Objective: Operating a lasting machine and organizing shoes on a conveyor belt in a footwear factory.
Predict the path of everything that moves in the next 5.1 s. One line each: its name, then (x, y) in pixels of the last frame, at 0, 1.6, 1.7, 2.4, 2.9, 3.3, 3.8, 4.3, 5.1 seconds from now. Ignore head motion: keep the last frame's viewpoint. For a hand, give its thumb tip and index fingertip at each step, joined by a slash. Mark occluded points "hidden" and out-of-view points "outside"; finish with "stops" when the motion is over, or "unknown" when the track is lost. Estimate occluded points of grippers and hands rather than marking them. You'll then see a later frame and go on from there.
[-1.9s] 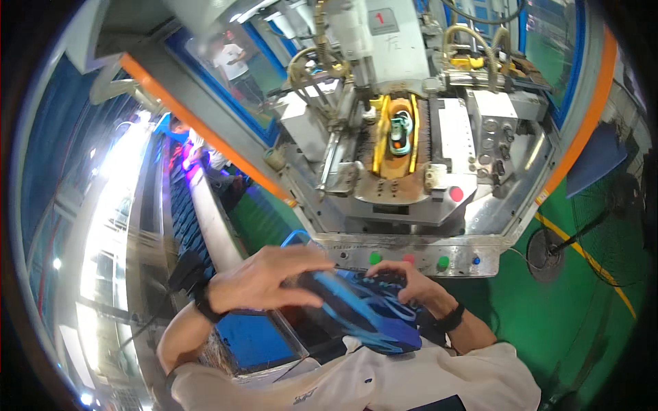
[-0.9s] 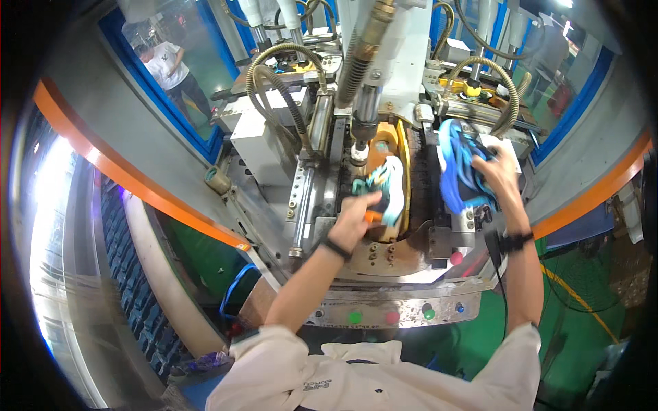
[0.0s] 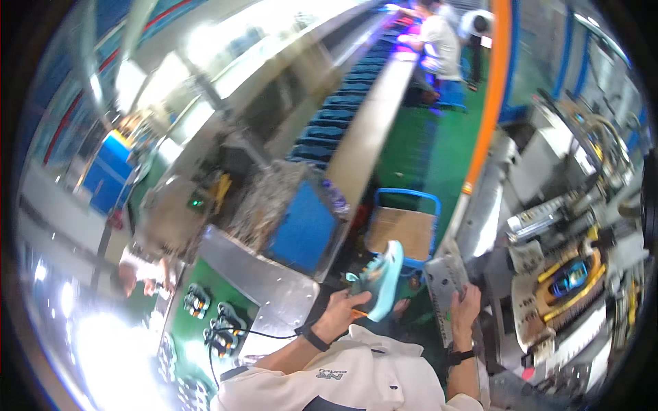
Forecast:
mint and black sneaker: (378, 281) hidden hidden (239, 311) stops
mint and black sneaker: hidden (139, 182) (145, 177) (195, 180) (256, 222) (256, 211) (516, 384) outside (586, 364)
left hand: (367, 294)/(371, 290) (134, 191)/(127, 192) (143, 184)/(137, 184) (178, 211)/(168, 176) (258, 241)/(245, 211) (231, 228)/(218, 210) (435, 287)/(430, 280) (445, 287)/(436, 275) (565, 283)/(563, 281)
right hand: (457, 295)/(464, 286) (291, 175)/(289, 162) (293, 176)/(290, 162) (243, 173)/(256, 136) (261, 232)/(251, 202) (267, 228)/(276, 203) (502, 405)/(510, 396) outside (582, 370)/(583, 380)

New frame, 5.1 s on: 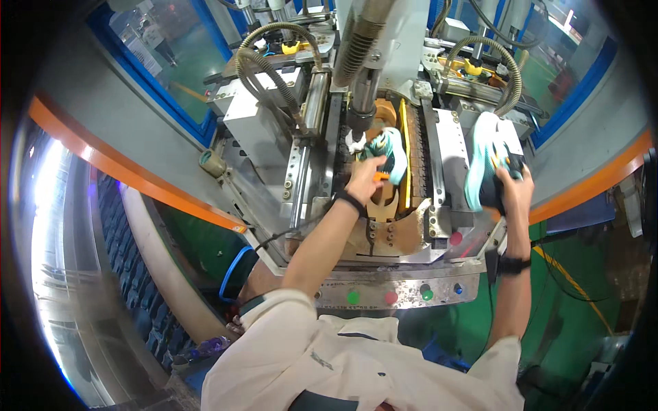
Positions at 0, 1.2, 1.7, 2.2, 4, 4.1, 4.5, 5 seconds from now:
mint and black sneaker: (493, 164) (381, 157) (381, 157) (381, 157) hidden hidden hidden hidden
mint and black sneaker: (383, 156) (312, 390) outside outside hidden hidden outside outside
left hand: (385, 161)/(382, 159) (325, 393)/(323, 385) outside outside outside outside unknown
right hand: (498, 170)/(510, 164) (342, 271)/(336, 266) (347, 255)/(342, 247) (349, 240)/(355, 236) (372, 248)/(369, 246) (367, 248)/(366, 245) (203, 380)/(200, 378) (194, 401)/(191, 401)

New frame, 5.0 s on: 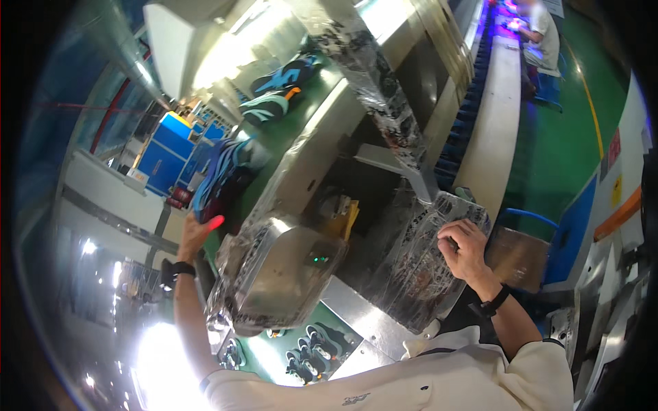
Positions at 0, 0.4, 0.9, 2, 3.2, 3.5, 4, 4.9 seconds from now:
blue and black sneaker: (223, 179) (231, 172) (430, 239) (440, 243) stops
mint and black sneaker: (268, 105) (268, 105) (244, 138) hidden hidden hidden hidden hidden
left hand: (220, 213)/(214, 201) (171, 190)/(180, 192) (228, 147)/(224, 138) (229, 401)/(205, 363) unknown
right hand: (443, 240)/(444, 238) (430, 245)/(441, 217) (433, 273)/(446, 233) (560, 337)/(574, 323) unknown

